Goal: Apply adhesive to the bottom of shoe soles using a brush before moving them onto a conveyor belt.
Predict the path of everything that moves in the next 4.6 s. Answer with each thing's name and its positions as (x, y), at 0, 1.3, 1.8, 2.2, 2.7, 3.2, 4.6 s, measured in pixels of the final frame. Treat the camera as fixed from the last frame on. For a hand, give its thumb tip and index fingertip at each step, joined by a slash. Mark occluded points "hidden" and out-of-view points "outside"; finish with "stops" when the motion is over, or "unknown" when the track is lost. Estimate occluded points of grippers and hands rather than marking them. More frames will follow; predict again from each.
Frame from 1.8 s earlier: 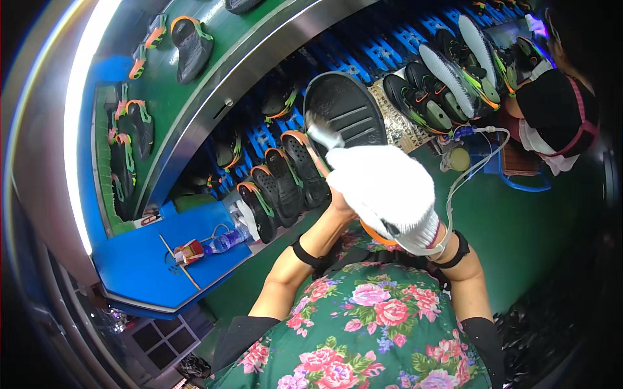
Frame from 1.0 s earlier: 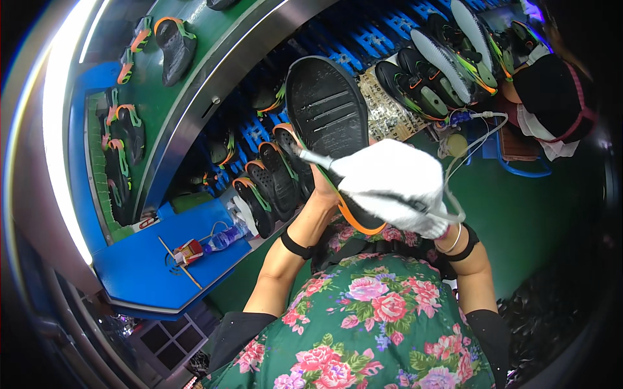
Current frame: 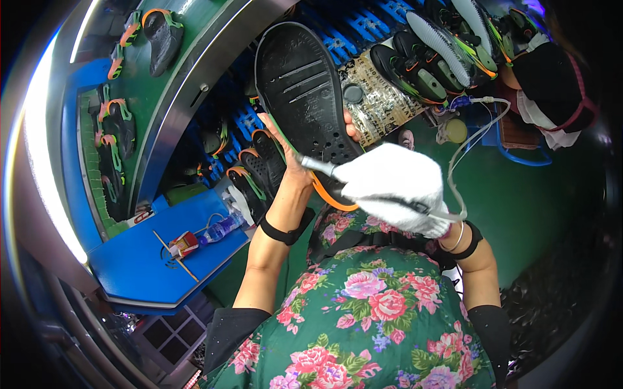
black shoe sole with orange and green trim: (307, 112) (279, 107) (281, 98) (291, 94) (307, 91) (341, 104) (374, 110)
glue brush with feed tube: (326, 168) (323, 181) (328, 177) (324, 175) (342, 169) (339, 206) (396, 111)
left hand: (250, 118)/(337, 99) (216, 129)/(305, 84) (215, 123)/(318, 95) (227, 110)/(327, 89) (230, 98)/(337, 65) (266, 84)/(361, 85) (359, 87)/(392, 96)
right hand: (362, 200)/(351, 185) (356, 207)/(349, 195) (361, 206)/(352, 196) (360, 208)/(350, 200) (372, 193)/(369, 184) (372, 216)/(365, 206) (408, 130)/(402, 111)

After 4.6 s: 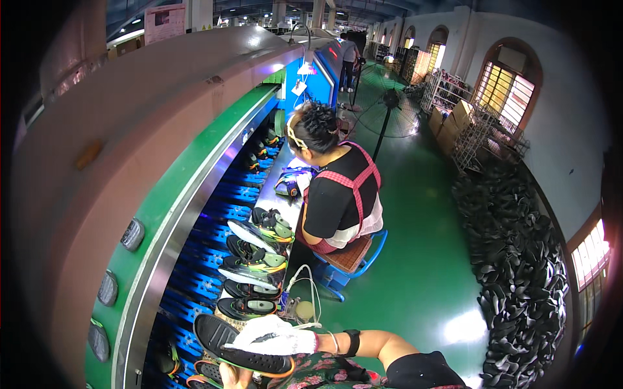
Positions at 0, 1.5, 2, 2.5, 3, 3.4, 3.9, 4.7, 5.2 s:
black shoe sole with orange and green trim: (238, 348) (213, 346) (224, 355) (215, 354) (198, 351) (190, 345) (186, 348) (183, 350) (199, 350)
glue brush with feed tube: (238, 346) (211, 348) (196, 340) (199, 357) (203, 353) (208, 359) (216, 372) (223, 378) outside
left hand: (220, 342)/(242, 333) (200, 358)/(215, 342) (213, 369)/(230, 350) (207, 369)/(225, 349) (188, 362)/(214, 336) (182, 360)/(205, 329) (175, 360)/(199, 329) (170, 364)/(195, 333) (176, 361)/(208, 336)
right hand: (251, 350)/(241, 344) (240, 359)/(228, 354) (234, 362)/(218, 359) (239, 368)/(222, 362) (240, 370)/(216, 360) (244, 376)/(223, 367) (247, 376)/(236, 374) (252, 382)/(240, 382) outside

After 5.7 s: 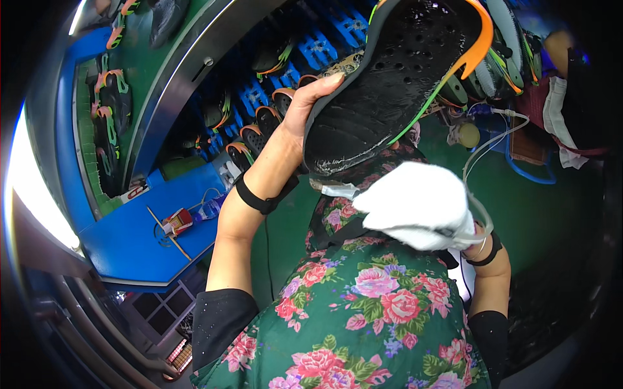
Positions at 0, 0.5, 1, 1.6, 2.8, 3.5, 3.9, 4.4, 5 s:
black shoe sole with orange and green trim: (389, 86) (415, 93) (380, 72) (387, 113) (375, 91) (395, 89) (368, 82) (361, 77) (388, 97)
glue brush with feed tube: (346, 192) (362, 158) (345, 169) (439, 51) (381, 137) (345, 153) (331, 184) (368, 139) (430, 57)
left hand: (334, 70)/(376, 79) (343, 78)/(375, 85) (318, 55)/(375, 65) (350, 96)/(402, 114) (322, 80)/(378, 85) (325, 76)/(363, 86) (313, 73)/(363, 83) (323, 68)/(392, 71) (341, 90)/(395, 92)
right hand: (382, 218)/(366, 211) (386, 210)/(370, 201) (376, 206)/(368, 195) (454, 101)/(450, 86) (415, 155)/(413, 141) (370, 201)/(355, 192) (366, 198)/(358, 189) (400, 172)/(404, 168) (433, 125)/(423, 99)

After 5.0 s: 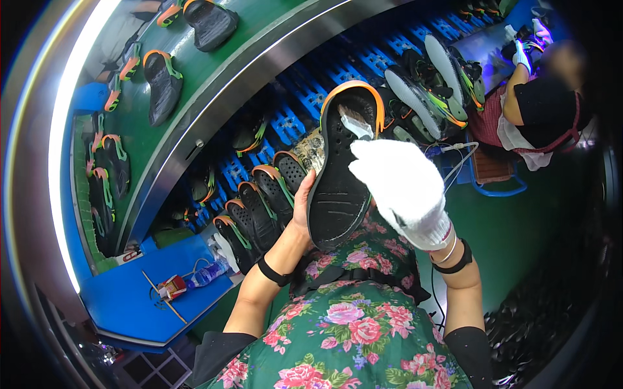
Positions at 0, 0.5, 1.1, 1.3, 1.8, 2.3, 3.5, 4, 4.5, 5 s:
black shoe sole with orange and green trim: (343, 165) (332, 156) (313, 98) (347, 31) outside outside stops
black shoe sole with orange and green trim: hidden hidden hidden hidden outside outside outside outside (279, 46) (301, 225)
glue brush with feed tube: (362, 131) (332, 207) (409, 213) (414, 203) (412, 165) (350, 152) (343, 135) (336, 170) (330, 171) (307, 178)
left hand: (305, 166)/(348, 160) (300, 157)/(345, 151) (258, 106)/(331, 94) (279, 31)/(363, 33) outside outside outside outside (149, 65)/(150, 44) (262, 173)/(277, 170)
right hand: (373, 181)/(359, 165) (358, 228)/(350, 219) (426, 219)/(424, 219) (431, 208)/(426, 205) (429, 170)/(422, 158) (355, 153)/(348, 146) (348, 138)/(341, 136) (342, 170)/(335, 167) (333, 172)/(327, 164) (340, 180)/(326, 168)

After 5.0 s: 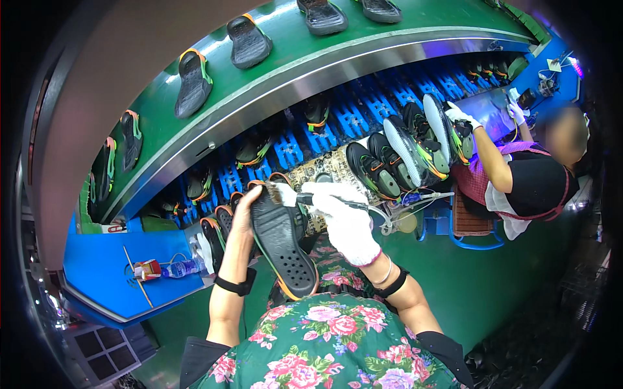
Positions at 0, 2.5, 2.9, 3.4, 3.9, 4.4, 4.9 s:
black shoe sole with orange and green trim: (282, 238) (288, 199) (284, 201) (272, 190) (263, 184) (261, 179) (264, 174)
glue brush with feed tube: (297, 197) (271, 219) (285, 209) (277, 227) (285, 224) (283, 231) (289, 229)
left hand: (258, 187)/(271, 187) (265, 202)/(309, 190) (252, 198)/(301, 192) (240, 186)/(301, 190) (220, 182)/(288, 177) (228, 173)/(284, 177) (220, 171)/(287, 164)
right hand: (323, 204)/(314, 192) (297, 247)/(282, 236) (305, 246)/(292, 233) (299, 258)/(285, 250) (305, 255)/(294, 244) (307, 256)/(298, 248) (311, 256)/(306, 248)

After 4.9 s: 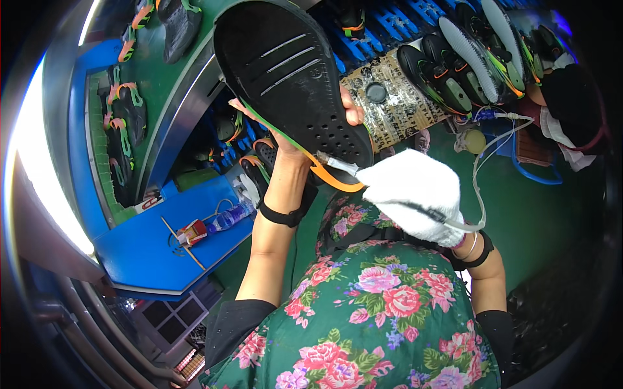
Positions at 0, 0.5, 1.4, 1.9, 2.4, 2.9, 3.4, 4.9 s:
black shoe sole with orange and green trim: (294, 94) (296, 86) (321, 93) (336, 96) (373, 105) (389, 135) (376, 121) (384, 125)
glue brush with feed tube: (347, 167) (351, 169) (354, 178) (375, 171) (360, 186) (351, 216) (387, 164) (389, 77)
left hand: (235, 105)/(330, 74) (241, 92)/(339, 83) (241, 98)/(354, 74) (253, 88)/(369, 70) (287, 72)/(395, 92) (362, 85)/(401, 114) (339, 79)/(397, 101) (341, 134)/(397, 122)
right hand: (380, 202)/(375, 193) (384, 201)/(378, 192) (387, 214)/(384, 206) (401, 202)/(400, 197) (387, 218)/(377, 213) (389, 229)/(371, 230) (420, 179)/(418, 169) (420, 179)/(397, 136)

